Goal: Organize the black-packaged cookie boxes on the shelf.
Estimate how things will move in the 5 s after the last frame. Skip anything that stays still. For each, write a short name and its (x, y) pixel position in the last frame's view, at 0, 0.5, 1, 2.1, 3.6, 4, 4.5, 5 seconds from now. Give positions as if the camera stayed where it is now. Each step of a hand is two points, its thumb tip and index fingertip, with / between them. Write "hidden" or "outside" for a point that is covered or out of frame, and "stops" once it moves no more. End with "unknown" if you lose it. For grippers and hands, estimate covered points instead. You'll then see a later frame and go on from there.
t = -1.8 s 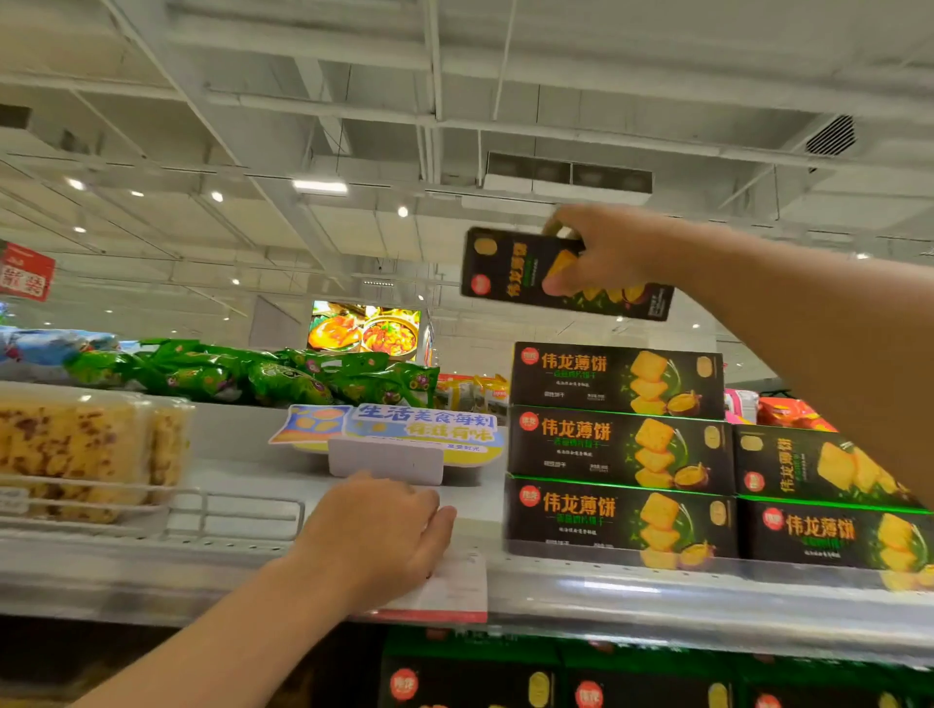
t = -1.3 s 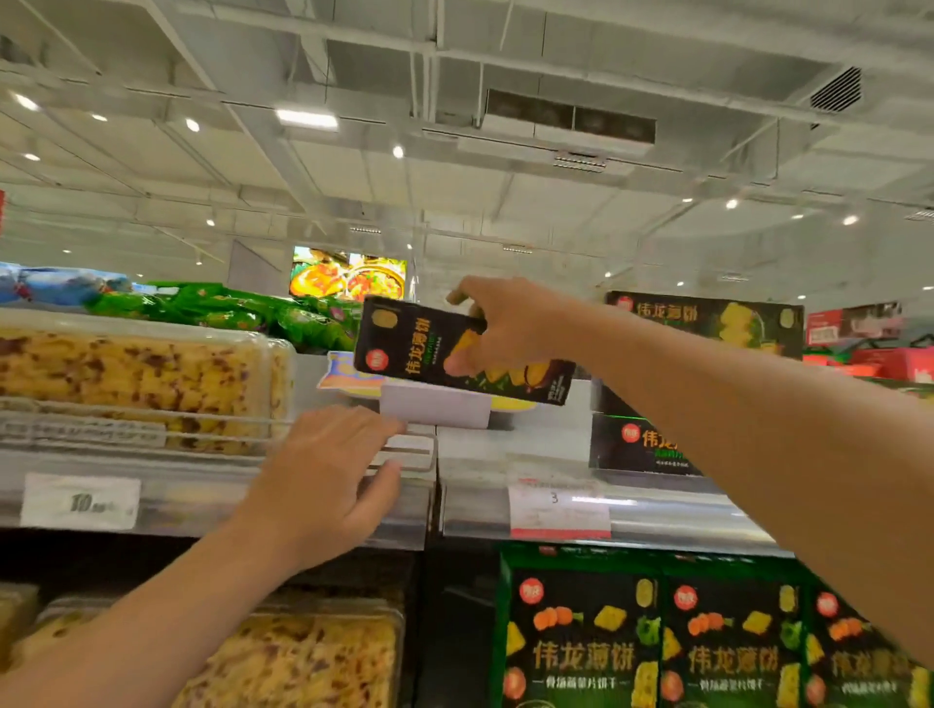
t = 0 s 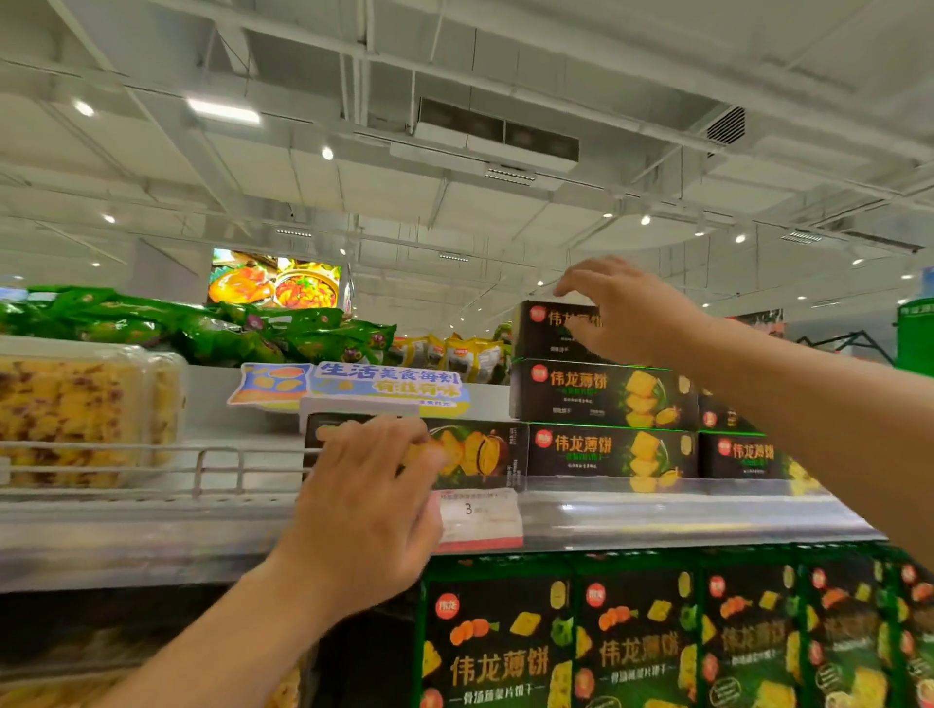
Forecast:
slim black cookie box: (601, 333) (605, 336) (603, 336) (436, 377) (380, 364) (380, 364) hidden hidden
left hand: (430, 498)/(431, 461) (484, 512)/(494, 463) (490, 516)/(496, 471) (476, 519)/(477, 476) (606, 492)/(606, 449) (687, 527)/(651, 515) (919, 534)/(893, 502) outside
right hand: (566, 321)/(554, 291) (568, 335)/(562, 305) (571, 338)/(560, 303) (408, 346)/(402, 309) (688, 455)/(686, 400) (864, 535)/(842, 486) outside/(892, 513) outside

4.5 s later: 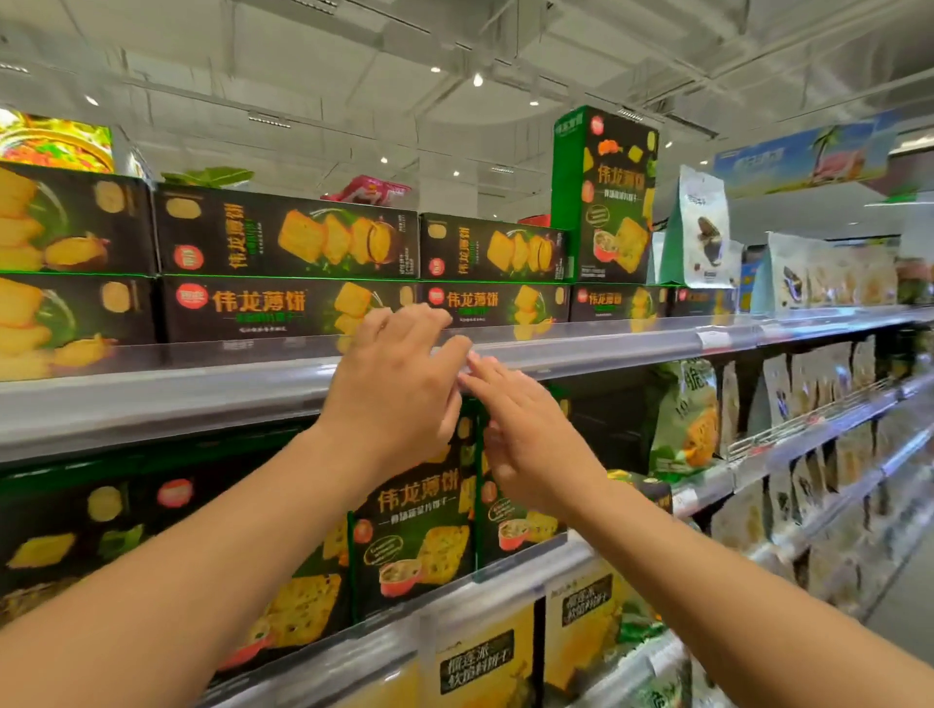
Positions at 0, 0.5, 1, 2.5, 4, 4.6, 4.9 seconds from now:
slim black cookie box: (639, 491) (639, 491) (639, 491) (656, 421) (495, 188) stops
large black and green cracker box: (606, 197) (606, 197) (606, 197) (606, 197) (606, 197) (624, 199) (712, 189)
left hand: (450, 386)/(450, 351) (569, 362)/(562, 326) (597, 328)/(575, 319) (574, 333)/(566, 330) (530, 331)/(511, 344) (521, 329)/(502, 339) (529, 329)/(508, 338)
right hand: (488, 434)/(459, 366) (610, 369)/(604, 337) (629, 395)/(613, 361) (667, 456)/(649, 386) (573, 105)/(552, 71) (638, 174)/(638, 107) (756, 180)/(750, 77)

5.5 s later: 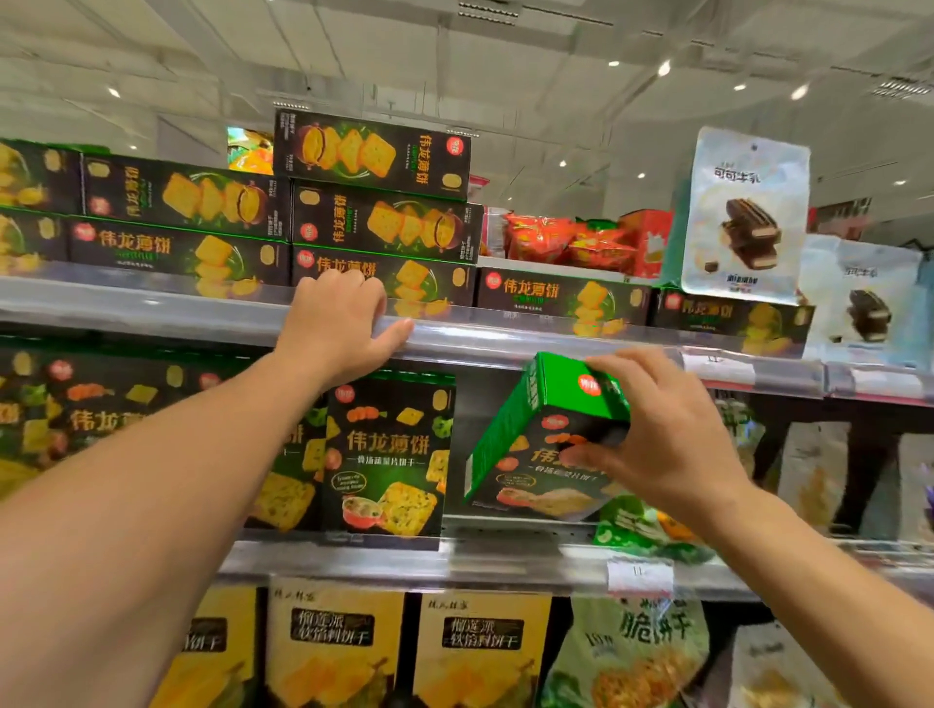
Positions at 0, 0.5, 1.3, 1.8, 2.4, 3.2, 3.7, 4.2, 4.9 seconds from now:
slim black cookie box: (372, 155) (372, 155) (372, 155) (372, 155) (372, 155) (384, 146) (544, 220) (612, 198) (573, 249)
large black and green cracker box: (547, 438) (532, 467) (511, 469) (508, 466) (511, 416) stops
left hand: (411, 319)/(372, 320) (409, 318)/(375, 320) (401, 316)/(374, 317) (402, 318)/(375, 318) (407, 317)/(372, 323) (388, 284)/(363, 308) (522, 166)/(510, 122) (638, 167)/(555, 114) (515, 218)/(527, 170)
right hand: (567, 464)/(591, 365) (528, 469)/(529, 395) (498, 397)/(495, 363) (498, 398)/(496, 372) (471, 410)/(462, 381) (421, 147)/(450, 135) (590, 165)/(612, 118) (625, 222)/(630, 150) (591, 241)/(552, 208)

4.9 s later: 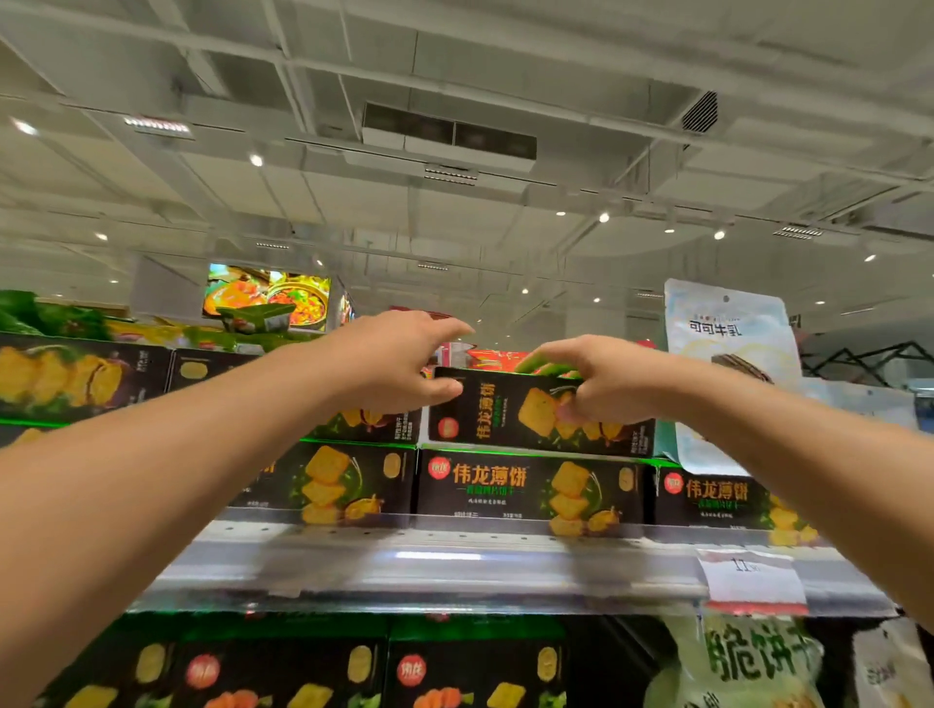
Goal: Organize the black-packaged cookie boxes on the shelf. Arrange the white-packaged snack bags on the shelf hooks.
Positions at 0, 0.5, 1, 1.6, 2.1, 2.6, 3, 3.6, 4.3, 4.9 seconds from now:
slim black cookie box: (540, 413) (533, 416) (505, 411) (505, 411) (505, 411) (505, 411) (505, 411) (505, 411) hidden hidden
white chocolate snack bag: (734, 368) (734, 368) (734, 368) (731, 382) (890, 355) (927, 417) (882, 452) (886, 459) (882, 445) (882, 445)
white cheese snack bag: (893, 664) (893, 664) (893, 664) (893, 664) (893, 664) (893, 664) (893, 664) (893, 664) (893, 664) outside
left hand: (463, 386)/(476, 328) (488, 404)/(475, 367) (605, 417)/(580, 371) (701, 335)/(648, 270) (846, 296)/(853, 262) (889, 370)/(897, 345) (854, 394)/(814, 353) (845, 417)/(798, 346) outside (903, 682)/(908, 641)
right hand: (560, 409)/(510, 369) (550, 407)/(507, 372) (706, 480)/(669, 428) (782, 435)/(772, 393) (907, 422)/(918, 365) outside (922, 496)/(911, 467) outside/(926, 456) outside outside

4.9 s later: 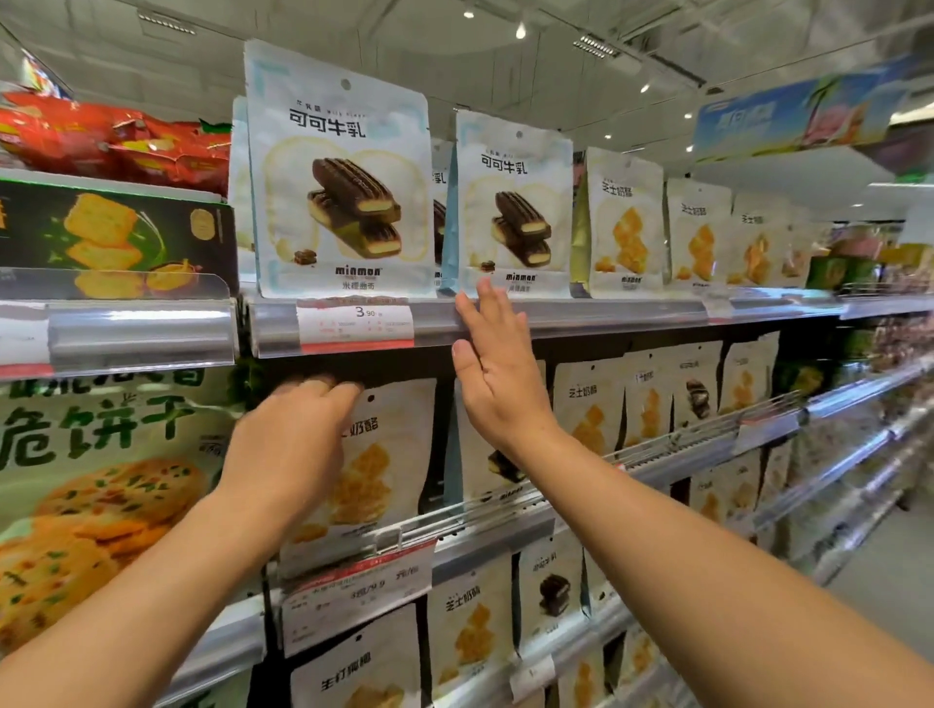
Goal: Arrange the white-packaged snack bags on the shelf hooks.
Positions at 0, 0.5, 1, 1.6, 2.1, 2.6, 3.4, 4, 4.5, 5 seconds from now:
white cheese snack bag: (358, 474) (533, 504) outside (862, 474) (820, 423) (798, 389) (755, 376) (702, 377) (706, 389) (785, 377)
white chocolate snack bag: (696, 387) (696, 387) (696, 387) (696, 387) (727, 388) (767, 406) (746, 480) (713, 463) (726, 462) (762, 473)
left hand: (321, 429)/(347, 391) (512, 424)/(532, 392) (818, 480)/(809, 481) (717, 368)/(703, 332) (736, 349)/(728, 348) (776, 343)/(763, 346) (733, 416)/(744, 421) (707, 401)/(688, 392) (715, 403)/(704, 406) (734, 419)/(749, 424)
right hand: (458, 342)/(459, 292) (563, 421)/(570, 414) outside (879, 438)/(897, 437) (829, 393)/(836, 389) (797, 359)/(805, 356) (758, 335)/(749, 334) (696, 342)/(691, 337) (694, 355)/(685, 349) (787, 433)/(736, 392)

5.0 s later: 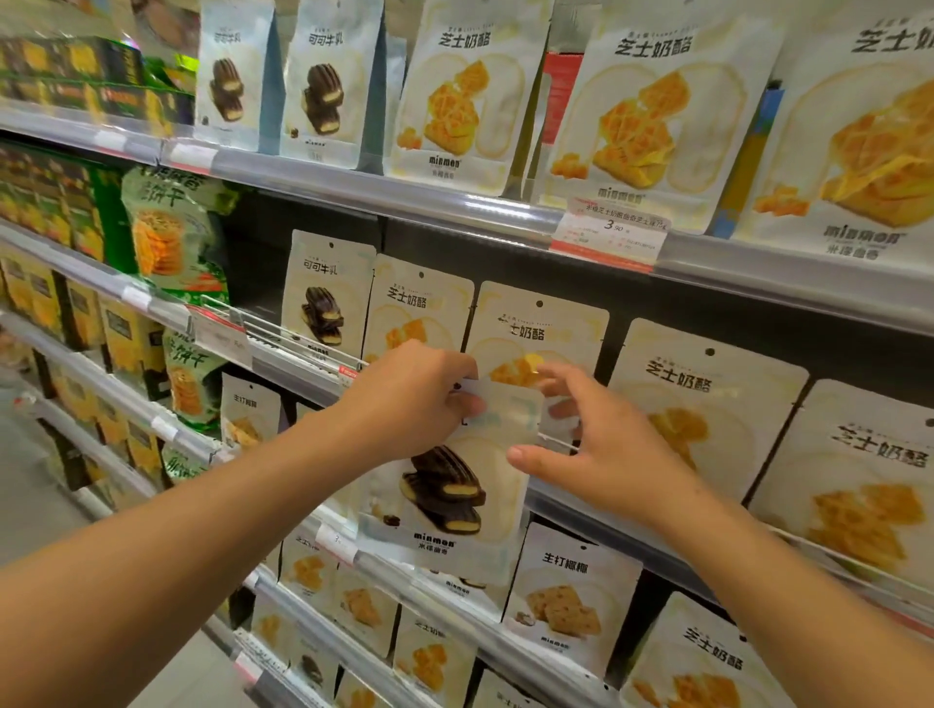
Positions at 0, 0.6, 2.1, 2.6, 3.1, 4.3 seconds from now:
white chocolate snack bag: (450, 482) (188, 363) (247, 264) (235, 257) stops
white coconut biscuit bag: (248, 416) (248, 416) (248, 416) (248, 416) (248, 416) (214, 503)
left hand: (482, 394)/(465, 400) (157, 361)/(148, 319) (244, 293)/(253, 291) (197, 271)/(209, 266) (217, 387)/(230, 368) (195, 425)/(181, 422)
right hand: (503, 450)/(520, 364) (230, 328)/(218, 309) (281, 252)/(290, 216) (221, 312)/(248, 310) (232, 324)/(255, 315) (203, 462)/(199, 462)

